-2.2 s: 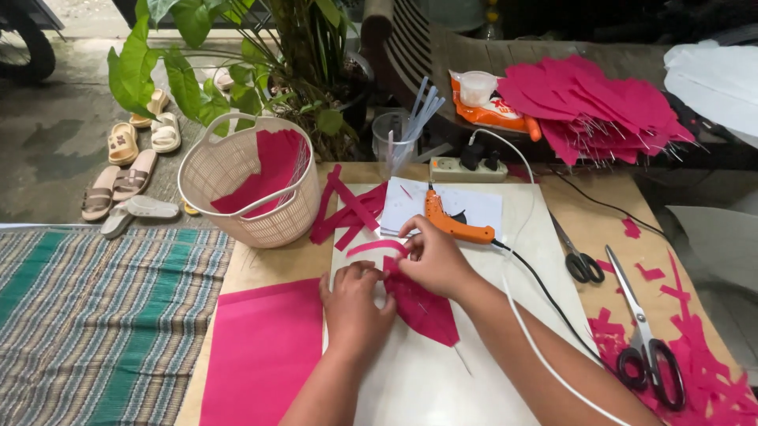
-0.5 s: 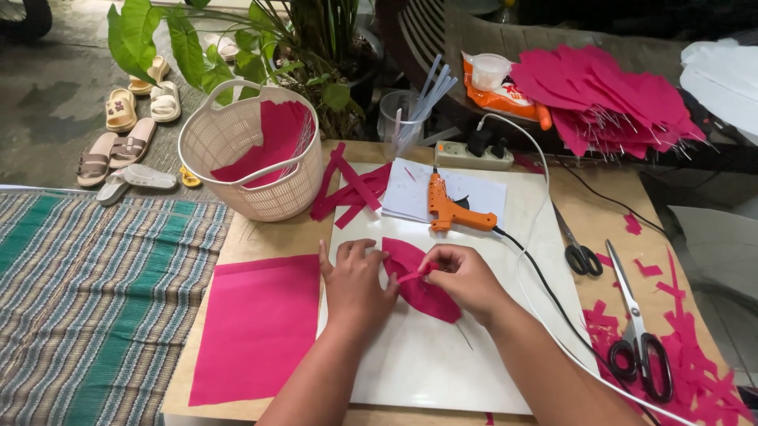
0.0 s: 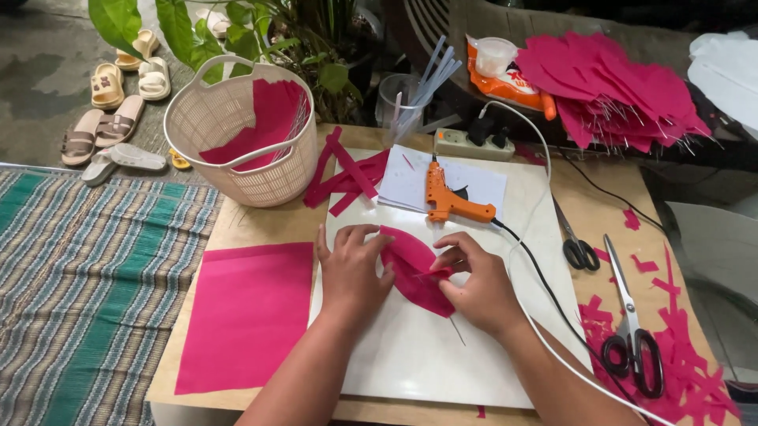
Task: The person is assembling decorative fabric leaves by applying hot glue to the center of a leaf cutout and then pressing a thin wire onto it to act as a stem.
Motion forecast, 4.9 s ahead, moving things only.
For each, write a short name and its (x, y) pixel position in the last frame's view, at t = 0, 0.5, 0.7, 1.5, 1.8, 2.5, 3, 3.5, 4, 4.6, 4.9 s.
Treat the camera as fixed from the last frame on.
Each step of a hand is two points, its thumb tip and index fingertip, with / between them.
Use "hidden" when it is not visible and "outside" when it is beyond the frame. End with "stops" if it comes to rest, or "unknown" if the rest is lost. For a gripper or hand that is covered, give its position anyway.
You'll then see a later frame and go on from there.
narrow pink fabric strip: (418, 273) (424, 287) (421, 291) (426, 288) (426, 288) (426, 290) (424, 290) (423, 289) (417, 282) (430, 297) (437, 305)
left hand: (385, 267)/(389, 243) (386, 267)/(391, 249) (390, 267)/(391, 247) (439, 311)/(399, 244) (441, 311)/(398, 243) (443, 316)/(394, 240) (439, 313)/(393, 239) (442, 317)/(392, 238) stops
right hand: (442, 284)/(433, 248) (443, 284)/(431, 276) (437, 292)/(428, 286) (444, 285)/(434, 276) (444, 289)/(435, 281) (444, 299)/(434, 298) (440, 292)/(435, 298) (456, 307)/(426, 288) (444, 302)/(419, 279) (439, 268)/(401, 262) (435, 267)/(402, 264)

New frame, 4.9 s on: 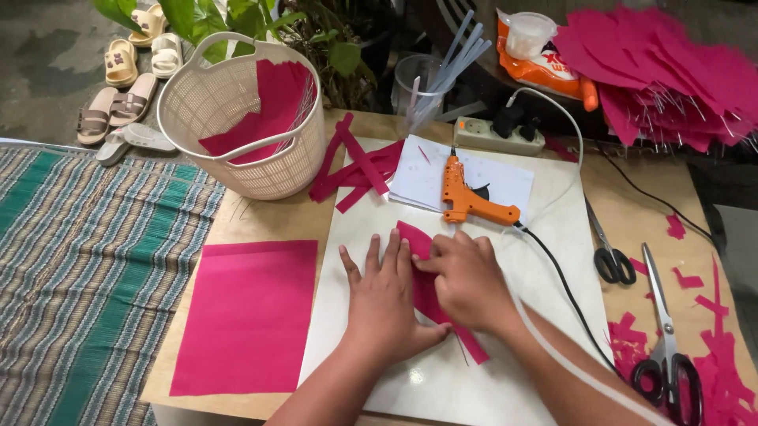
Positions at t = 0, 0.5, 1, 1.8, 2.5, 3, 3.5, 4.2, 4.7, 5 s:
orange hot glue gun: (463, 199) (463, 199) (463, 199) (463, 199) (463, 199) (463, 199) (463, 199) (465, 199) (496, 202) (489, 187)
narrow pink fabric strip: (448, 315) (450, 319) (450, 319) (436, 293) (451, 305) (438, 285) (425, 280) stops
stack of white paper: (461, 183) (461, 183) (461, 183) (461, 183) (461, 183) (461, 183) (461, 183) (466, 184) (476, 184) (465, 189)
left hand: (451, 329)/(403, 239) (450, 330)/(405, 241) (454, 330)/(403, 238) (453, 331)/(400, 240) (451, 322)/(417, 246) (424, 280)/(418, 281) (419, 282)/(421, 277) (441, 321)/(428, 275) (451, 340)/(423, 288) (452, 342)/(424, 281)
right hand: (448, 273)/(411, 267) (427, 265)/(412, 269) (433, 263)/(402, 261) (457, 299)/(427, 289) (484, 319)/(446, 278) (498, 320)/(453, 283) (509, 267)/(493, 243) (489, 220)/(483, 188) (513, 228)/(516, 195) (482, 216)/(506, 184)

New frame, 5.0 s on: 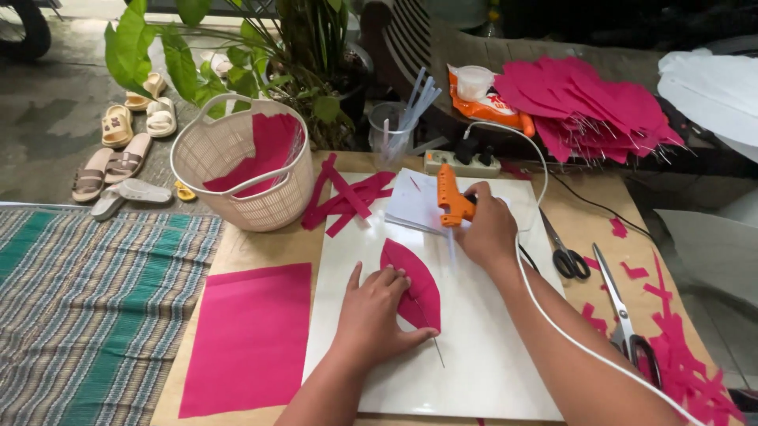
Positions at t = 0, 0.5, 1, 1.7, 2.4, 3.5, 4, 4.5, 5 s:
orange hot glue gun: (455, 202) (491, 274) (472, 294) (462, 295) (462, 295) (471, 297) stops
pink fabric leaf with wire stem: (415, 285) (413, 281) (404, 270) stops
narrow pink fabric strip: (407, 283) (407, 279) (395, 265) stops
left hand: (436, 336)/(408, 286) (435, 331)/(408, 279) (433, 324)/(398, 270) stops
right hand: (453, 227)/(469, 198) (492, 291)/(481, 291) (472, 306)/(474, 313) (460, 306)/(468, 316) (458, 306)/(464, 312) (470, 308)/(470, 307) (469, 309)/(471, 310) (474, 313)/(476, 311) (469, 316)/(470, 309)

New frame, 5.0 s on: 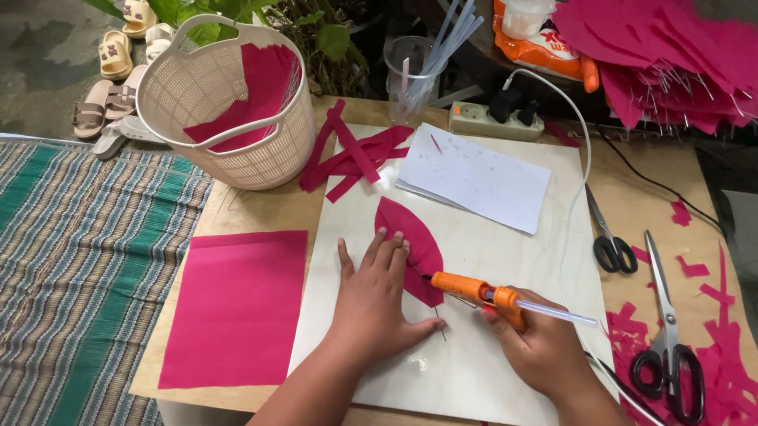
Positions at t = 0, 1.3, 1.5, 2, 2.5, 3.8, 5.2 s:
orange hot glue gun: (490, 295) (499, 299) (499, 299) (501, 301) (496, 306) (499, 311) (483, 189)
right hand: (486, 311)/(488, 301) (500, 316)/(503, 316) (498, 315)/(504, 319) (502, 318)/(501, 309) (500, 323)/(499, 315) (504, 327)/(503, 320) (503, 219)/(503, 178)

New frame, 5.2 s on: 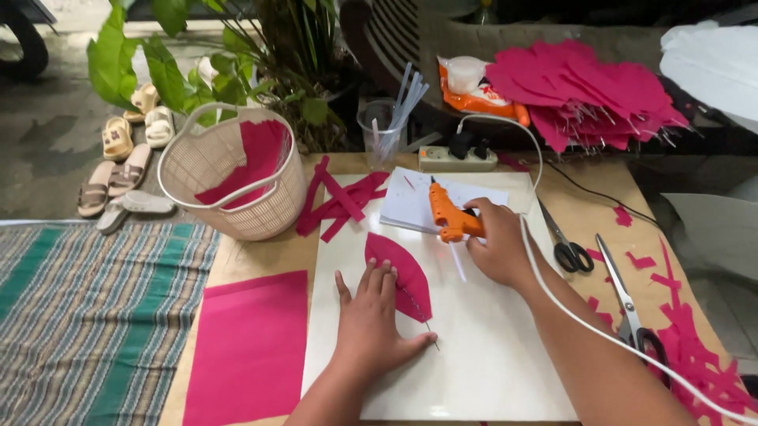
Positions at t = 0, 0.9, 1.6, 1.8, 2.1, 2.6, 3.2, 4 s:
orange hot glue gun: (451, 217) (430, 211) stops
narrow pink fabric strip: hidden (387, 249) (385, 262) (389, 268) (407, 288) (418, 306) stops
left hand: (436, 338)/(392, 270) (410, 302)/(387, 261) (404, 298)/(370, 245) (402, 296)/(371, 244) (397, 296)/(381, 246) (399, 305)/(399, 290) (407, 296)/(399, 292) (413, 304)/(399, 293)
right hand: (471, 239)/(466, 206) (391, 252)/(384, 239) (390, 275)/(390, 268) (398, 282)/(389, 262) (409, 300)/(405, 262) (430, 318)/(420, 309) (436, 326)/(424, 319) (439, 324)/(425, 321)

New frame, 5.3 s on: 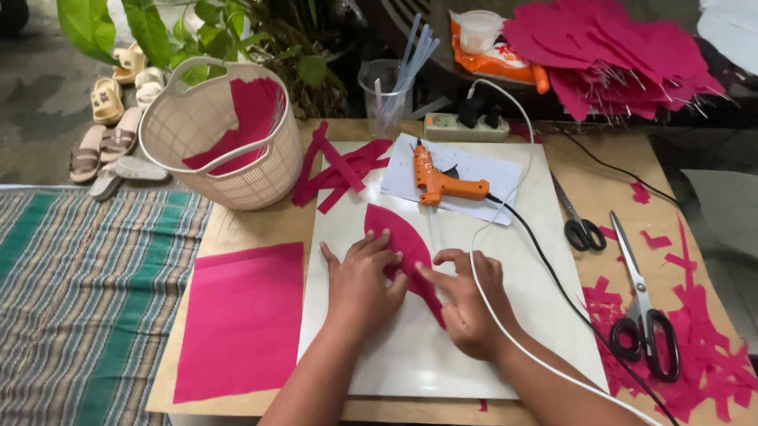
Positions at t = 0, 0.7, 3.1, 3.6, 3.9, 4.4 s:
pink fabric leaf with wire stem: (402, 246) (404, 249) hidden (384, 245) (396, 248) (410, 252)
narrow pink fabric strip: (416, 278) (408, 268) hidden hidden (413, 276) (427, 290)
right hand: (453, 309)/(416, 270) (436, 305)/(413, 277) unknown

